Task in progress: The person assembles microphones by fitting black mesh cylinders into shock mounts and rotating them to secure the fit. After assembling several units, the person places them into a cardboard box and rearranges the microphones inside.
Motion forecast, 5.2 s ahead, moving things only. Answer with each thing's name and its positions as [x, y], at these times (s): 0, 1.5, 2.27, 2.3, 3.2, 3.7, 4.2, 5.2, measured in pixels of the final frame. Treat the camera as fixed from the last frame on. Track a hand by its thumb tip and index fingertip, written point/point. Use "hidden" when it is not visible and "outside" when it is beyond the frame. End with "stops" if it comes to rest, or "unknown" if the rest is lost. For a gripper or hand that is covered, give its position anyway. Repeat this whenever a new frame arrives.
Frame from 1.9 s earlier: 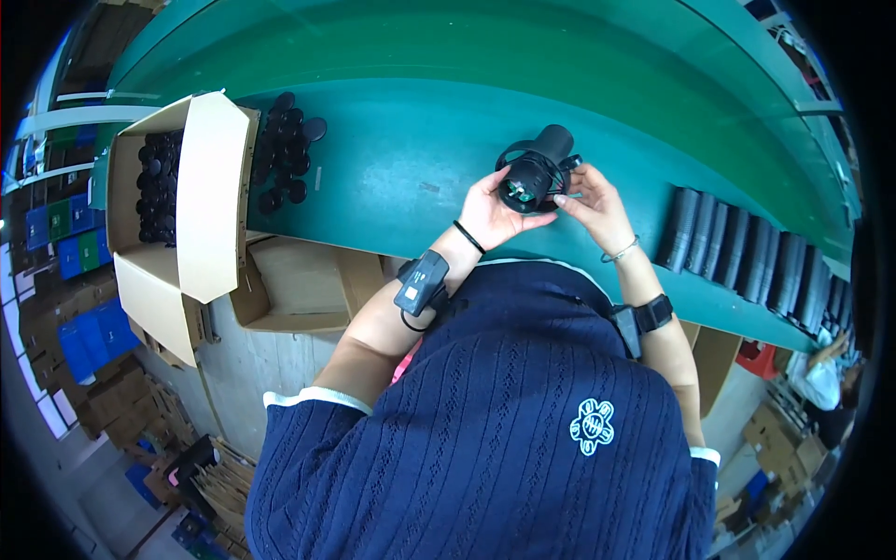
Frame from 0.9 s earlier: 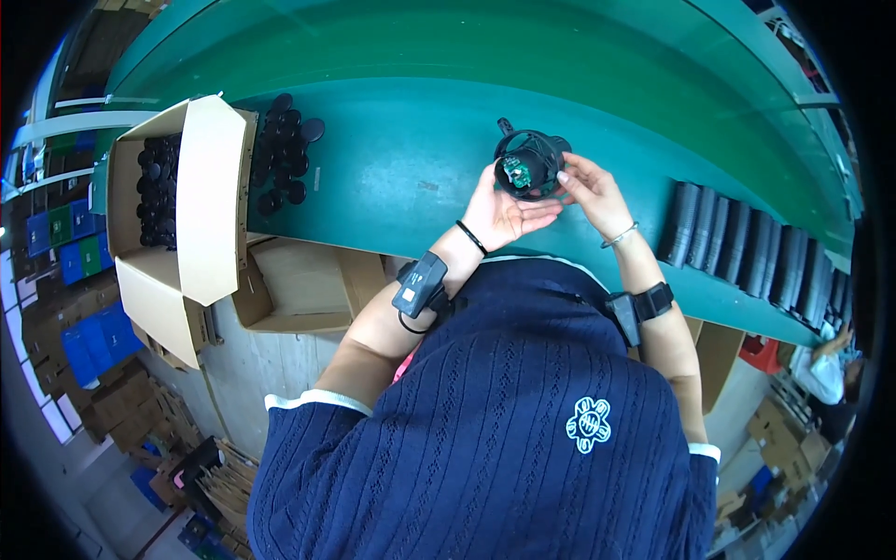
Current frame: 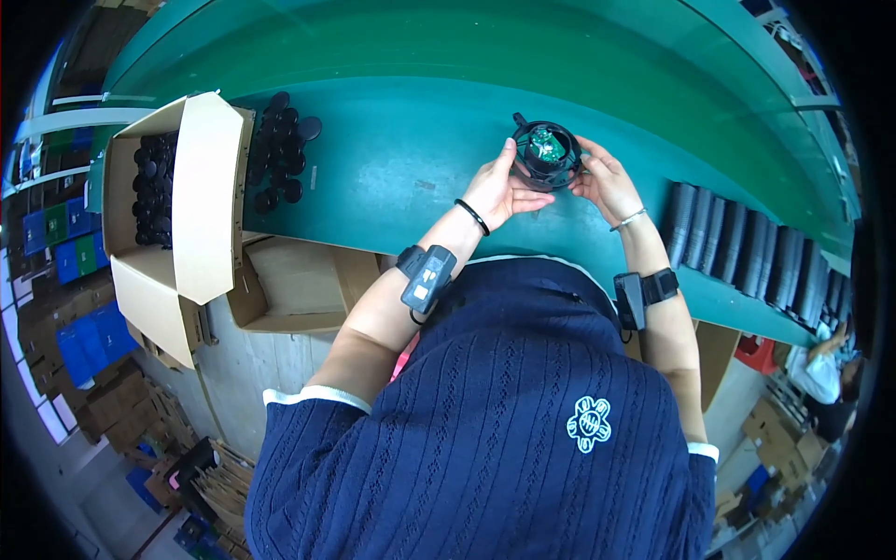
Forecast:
black microphone with shock mount: [546, 154] [572, 175] [590, 185] [590, 185] [540, 176] stops
left hand: [506, 139]/[533, 169] [573, 176]/[569, 138] [596, 197]/[585, 139] [598, 200]/[586, 140] [530, 154]/[536, 173] [527, 151]/[537, 176] [550, 142]/[547, 155] [564, 139]/[536, 158]
right hand: [583, 155]/[570, 142] [601, 210]/[572, 197] [595, 193]/[558, 200] [596, 192]/[558, 199] [554, 198]/[561, 164] [548, 199]/[552, 163] [551, 199]/[548, 165] [555, 207]/[532, 183]

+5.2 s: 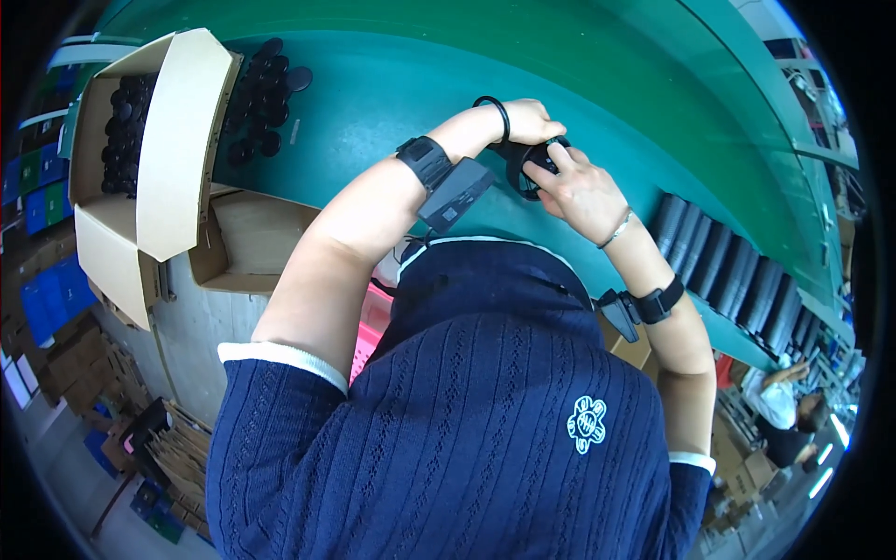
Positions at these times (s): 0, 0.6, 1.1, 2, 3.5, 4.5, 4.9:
left hand: [568, 130]/[535, 143] [531, 137]/[513, 160] [520, 135]/[528, 156] [523, 138]/[529, 152] [521, 133]/[527, 154] [537, 140]/[526, 152] [546, 121]/[539, 139]
right hand: [551, 196]/[532, 169] [545, 187]/[558, 147] [541, 195]/[553, 149] [539, 195]/[548, 152] [541, 196]/[546, 152] [550, 189]/[554, 158] [551, 193]/[540, 165]

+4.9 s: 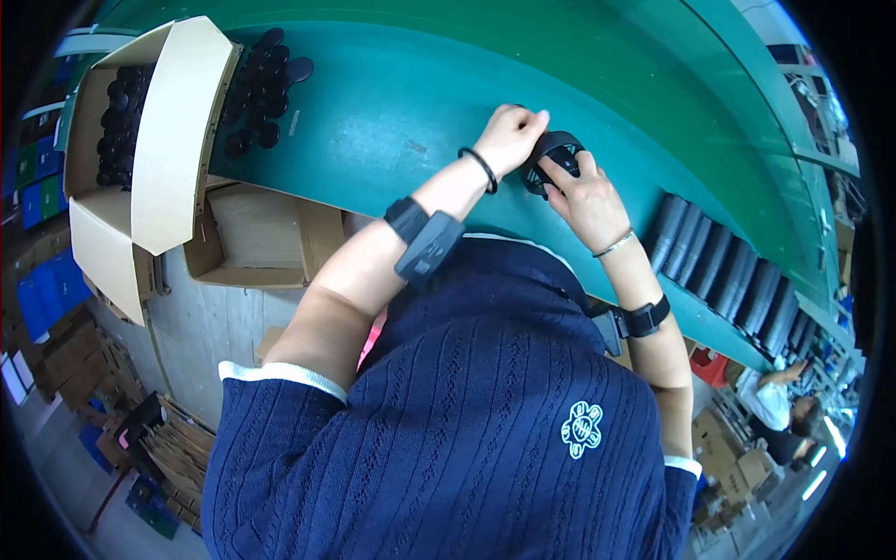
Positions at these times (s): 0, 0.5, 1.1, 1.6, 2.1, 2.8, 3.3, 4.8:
black microphone with shock mount: [549, 154] [547, 156] [543, 156] [545, 144] [554, 147] [553, 150] [569, 146] [601, 184]
left hand: [554, 119]/[545, 137] [573, 133]/[551, 136] [584, 134]/[544, 139] [549, 93]/[539, 111] [555, 128]/[551, 145] [557, 128]/[549, 146] [586, 183]/[574, 128] [604, 214]/[610, 149]
right hand: [557, 191]/[547, 162] [559, 189]/[545, 160] [554, 191]/[535, 162] [556, 167]/[556, 137] [577, 162]/[581, 145] [581, 169]/[582, 153] [597, 183]/[599, 153] [602, 184]/[584, 168]

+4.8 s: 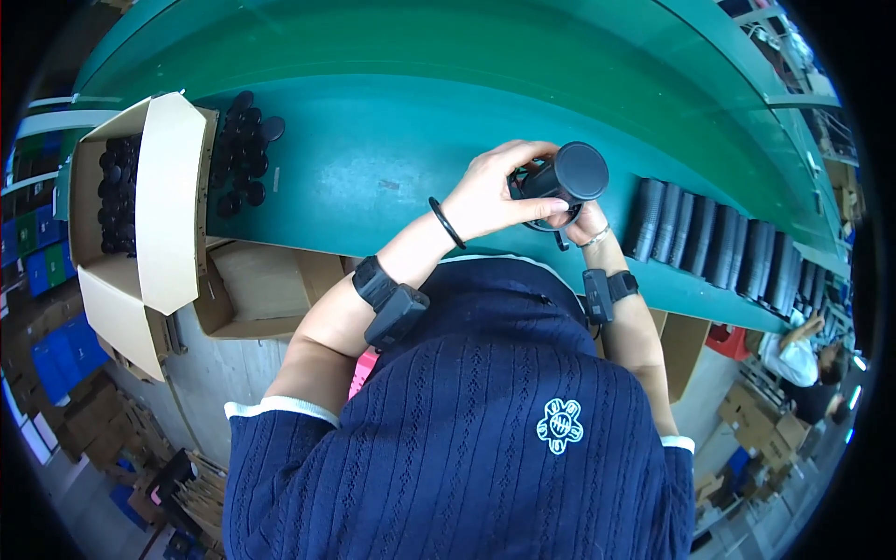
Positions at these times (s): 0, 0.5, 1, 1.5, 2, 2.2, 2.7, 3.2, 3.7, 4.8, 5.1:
black microphone with shock mount: [561, 185] [556, 191] [554, 195] [530, 149] [547, 160] [549, 165] [550, 166] [524, 155] [501, 168] [556, 117] [672, 102]
left hand: [561, 214]/[556, 149] [564, 221]/[568, 153] [556, 231]/[574, 164] [556, 165]/[519, 111] [544, 161]/[550, 123] [526, 130]/[547, 127] [525, 131]/[540, 128] [540, 185]/[533, 127] [528, 200]/[530, 160] [551, 84]/[532, 65] [678, 107]/[674, 70]
right hand: [568, 183]/[548, 172] [556, 180]/[536, 173] [554, 178]/[537, 167] [534, 209]/[544, 148] [553, 206]/[542, 153] [559, 209]/[543, 153] [570, 207]/[546, 168] [563, 180]/[553, 179] [538, 173]/[531, 158] [597, 204]/[593, 197] [641, 293]/[631, 291]

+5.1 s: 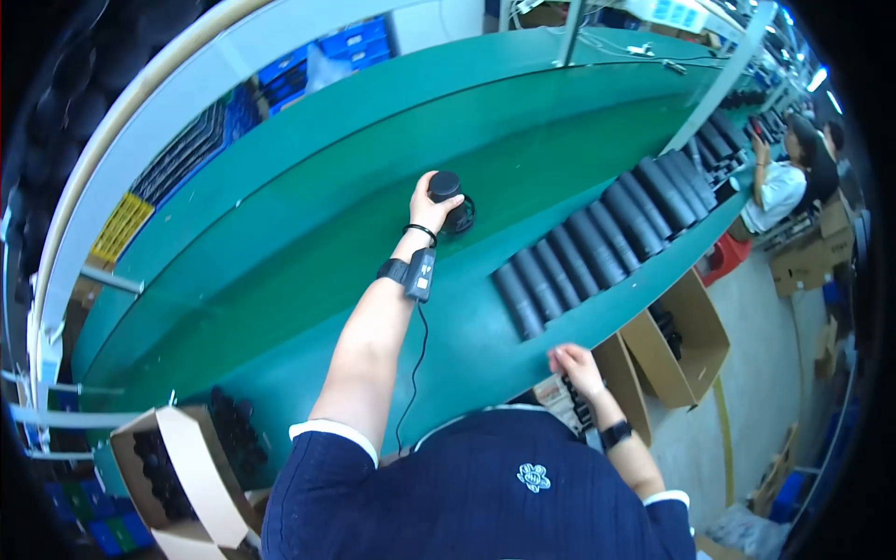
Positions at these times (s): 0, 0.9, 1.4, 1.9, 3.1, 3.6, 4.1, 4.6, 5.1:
black microphone with shock mount: [451, 202] [599, 146] stops
bunch of black mesh cylinders: hidden hidden [586, 378] [586, 378] [581, 371] [582, 375] [580, 373] [592, 402] [618, 466]
left hand: [460, 199]/[435, 173] [528, 283]/[525, 267] [588, 391]/[587, 395] [567, 352]/[563, 347] [577, 358]/[570, 337] [580, 366]/[573, 350] [581, 358]/[574, 364] [591, 392]/[586, 395] [615, 461]/[607, 445]
right hand: [556, 352]/[549, 357] [558, 471]/[555, 478] [557, 481]/[554, 480] [585, 439]/[585, 438] [587, 390]/[587, 392] [592, 392]/[591, 392] [588, 390]/[586, 385] [596, 425]/[599, 413] [631, 489]/[631, 458]

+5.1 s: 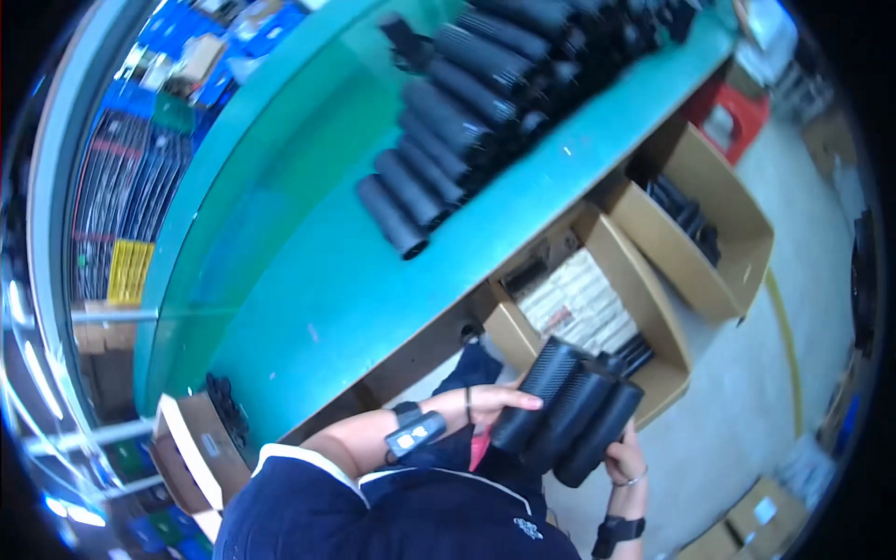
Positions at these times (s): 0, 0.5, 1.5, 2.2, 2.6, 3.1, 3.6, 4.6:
bunch of black mesh cylinders: [567, 412] [282, 341] [275, 328] [289, 315] [283, 315] [277, 308] [277, 308] hidden
black mesh cylinder: [526, 276] [526, 276] [526, 276] [526, 276] [526, 276] [526, 276] [526, 276] [556, 306]
left hand: [538, 403]/[557, 380] [256, 350]/[284, 340] [259, 360]/[264, 359] [256, 347]/[260, 358] [250, 354]/[232, 361] [337, 324]/[341, 314] [529, 343]/[528, 345] [560, 315]/[561, 296]
right hand: [603, 450]/[617, 395] [275, 333]/[300, 294] [272, 304]/[301, 273] [302, 286]/[327, 257] [310, 299]/[331, 261] [386, 339]/[390, 326] [564, 414]/[561, 414] [634, 373]/[647, 387]

